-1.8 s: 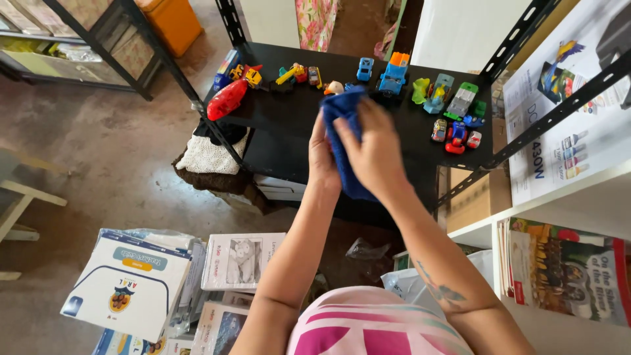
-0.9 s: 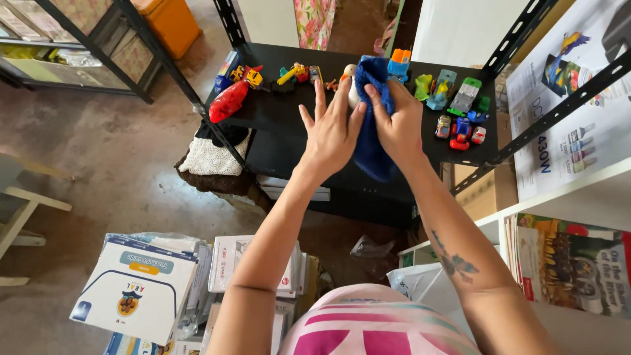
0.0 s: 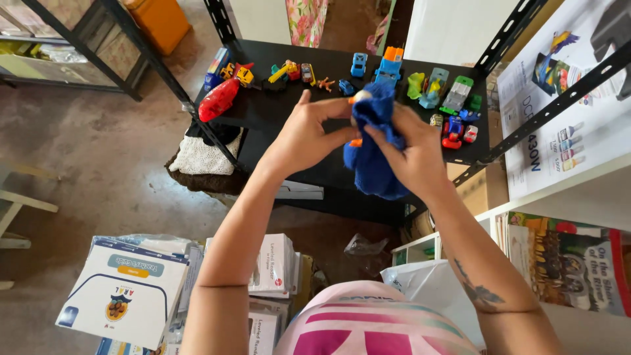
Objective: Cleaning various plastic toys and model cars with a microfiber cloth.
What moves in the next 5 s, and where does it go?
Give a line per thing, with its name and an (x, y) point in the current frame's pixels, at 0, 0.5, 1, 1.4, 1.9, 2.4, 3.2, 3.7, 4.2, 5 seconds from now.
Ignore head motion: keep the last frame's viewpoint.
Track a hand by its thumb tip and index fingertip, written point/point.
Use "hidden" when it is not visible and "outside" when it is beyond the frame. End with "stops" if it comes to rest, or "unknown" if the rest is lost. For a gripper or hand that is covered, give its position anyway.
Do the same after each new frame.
blue microfiber cloth: (375, 148) (379, 148) (369, 144) (373, 152) (372, 125) (392, 130) (520, 233) outside outside outside
white toy duck: (359, 116) (358, 119) (354, 94) (361, 108) (356, 112) (351, 115) (524, 177) outside outside outside
left hand: (360, 135)/(360, 115) (369, 139)/(361, 115) (369, 112)/(352, 83) (374, 119)/(359, 92) (360, 130)/(365, 97) (358, 131)/(347, 109) (512, 204)/(523, 172) outside outside outside
right hand: (363, 130)/(369, 114) (363, 118)/(372, 121) (383, 103)/(381, 113) (389, 82)/(382, 96) (361, 106)/(370, 92) (413, 94)/(412, 102) (520, 221)/(545, 190) outside outside outside

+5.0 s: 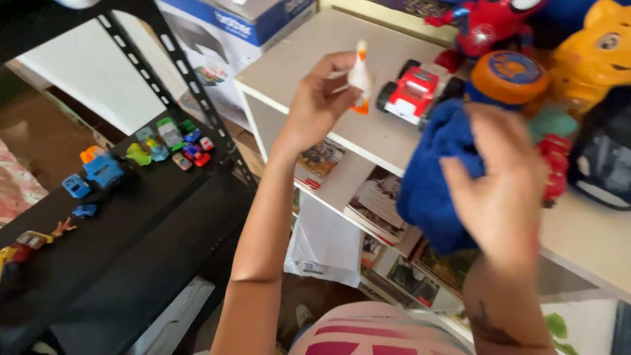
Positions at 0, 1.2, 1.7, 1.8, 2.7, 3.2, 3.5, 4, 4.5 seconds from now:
blue microfiber cloth: (441, 177) (326, 190) (245, 225) (232, 237) (191, 237) (169, 232) (93, 213) (104, 226) (81, 205)
small orange doll figurine: (63, 227) (63, 227) (63, 227) (63, 227) (63, 227) (63, 227) (43, 242) (37, 232) outside
left hand: (359, 93)/(361, 59) (363, 121)/(344, 64) (226, 219)/(227, 210) (200, 223)/(200, 214) (45, 242)/(52, 253) (32, 254)/(25, 256) (61, 244)/(40, 246) (56, 233)/(30, 235) (2, 243)/outside
right hand: (452, 159)/(461, 113) (336, 172)/(332, 148) (229, 213)/(223, 200) (237, 236)/(229, 218) (188, 231)/(188, 234) (167, 214)/(168, 212) (90, 234)/(77, 214) (96, 224)/(91, 216) (77, 220)/(79, 205)

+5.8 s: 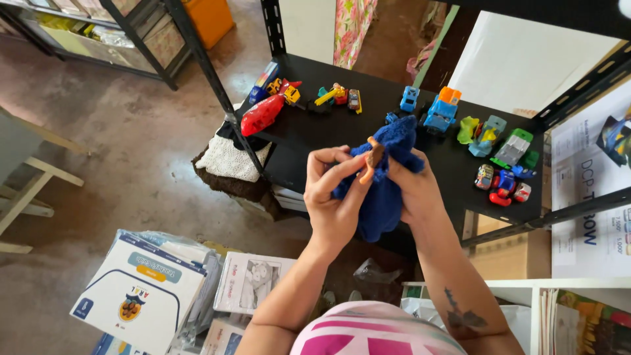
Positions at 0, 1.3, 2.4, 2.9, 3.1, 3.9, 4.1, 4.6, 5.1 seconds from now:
blue microfiber cloth: (385, 179) (420, 197) (414, 170) (413, 184) (419, 195) (396, 198) (385, 190) (378, 176) (376, 180)
small orange doll figurine: (372, 160) (416, 161) (406, 155) (413, 167) (415, 172) (396, 154) (378, 143) (366, 135) (365, 142)
left hand: (372, 170)/(366, 155) (415, 169)/(408, 160) (403, 173)/(410, 161) (401, 180)/(402, 175) (416, 179)/(416, 176) (400, 162)/(391, 148) (386, 153)/(371, 142) (366, 151)/(361, 140) (366, 154)/(365, 145)
right hand: (374, 151)/(380, 161) (417, 169)/(427, 161) (406, 172)/(402, 165) (407, 162)/(414, 170) (430, 143)/(429, 159) (404, 151)/(402, 161) (389, 158)/(389, 162) (382, 143)/(387, 146) (377, 141)/(380, 142)

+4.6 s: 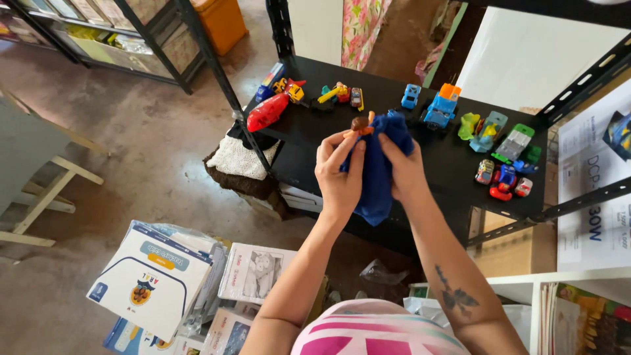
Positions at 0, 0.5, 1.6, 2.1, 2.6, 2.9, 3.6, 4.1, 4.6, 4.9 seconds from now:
blue microfiber cloth: (377, 170) (376, 174) (357, 153) (400, 165) (495, 212) outside outside outside outside outside
small orange doll figurine: (362, 126) (360, 133) (309, 99) (395, 145) (486, 176) outside outside outside outside outside
left hand: (364, 144)/(359, 133) (363, 147)/(362, 137) (314, 109)/(307, 107) (391, 156)/(390, 149) (467, 187)/(468, 189) (610, 299)/(629, 294) outside outside outside outside
right hand: (380, 138)/(385, 141) (375, 137)/(379, 138) (365, 148)/(361, 146) (418, 127)/(415, 130) (481, 186)/(495, 183) outside outside outside outside outside

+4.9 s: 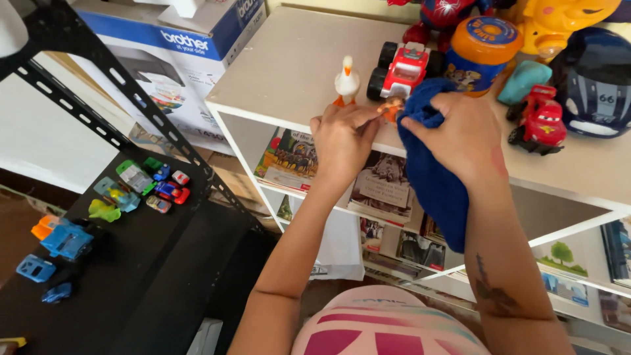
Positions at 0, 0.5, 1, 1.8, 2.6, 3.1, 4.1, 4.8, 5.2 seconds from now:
blue microfiber cloth: (434, 168) (452, 134) (455, 128) (440, 144) (447, 141) (449, 137) (451, 148) (450, 139) (323, 219)
small orange doll figurine: (391, 109) (416, 60) (418, 50) (403, 103) (415, 93) (424, 87) (425, 98) (415, 102) hidden
left hand: (379, 120)/(382, 116) (394, 91)/(392, 64) (409, 100)/(392, 58) (394, 104)/(397, 100) (403, 98)/(405, 92) (409, 90)/(412, 82) (414, 96)/(415, 86) (405, 123)/(409, 104) (263, 208)/(242, 194)
right hand: (407, 125)/(438, 130) (443, 75)/(456, 72) (440, 63)/(467, 69) (419, 111)/(442, 118) (429, 105)/(452, 105) (439, 95)/(461, 91) (442, 126)/(457, 118) (447, 119)/(454, 101) (319, 204)/(307, 186)

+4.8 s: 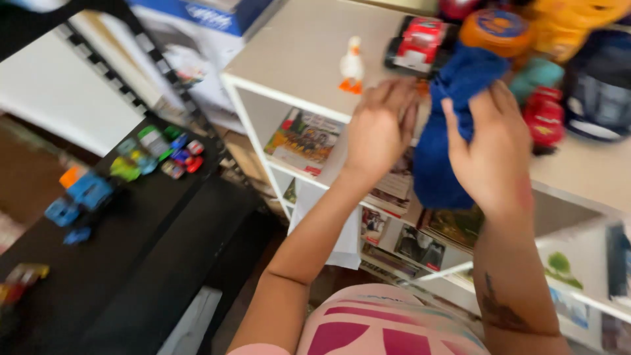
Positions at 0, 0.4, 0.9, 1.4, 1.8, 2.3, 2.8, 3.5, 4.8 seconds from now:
blue microfiber cloth: (449, 128) (315, 193) (185, 244) (118, 224) (116, 244) (120, 247) (134, 242) (141, 291) (190, 292)
small gray and red toy car: (28, 273) (28, 273) (28, 273) (28, 273) (28, 273) (6, 273) (38, 280) (121, 293) hidden
left hand: (410, 110)/(416, 91) (263, 179)/(245, 162) (143, 270)/(117, 268) (105, 278)/(81, 276) (84, 276)/(60, 271) (29, 266)/(4, 275) (51, 273)/(17, 290) (120, 287)/(141, 279) (190, 290)/(195, 294)
right hand: (448, 107)/(457, 89) (314, 178)/(304, 159) (180, 224)/(177, 214) (104, 216)/(112, 207) (103, 269)/(99, 242) (110, 265)/(102, 249) (119, 228)/(108, 215) (113, 297)/(108, 283) (140, 269)/(152, 276)

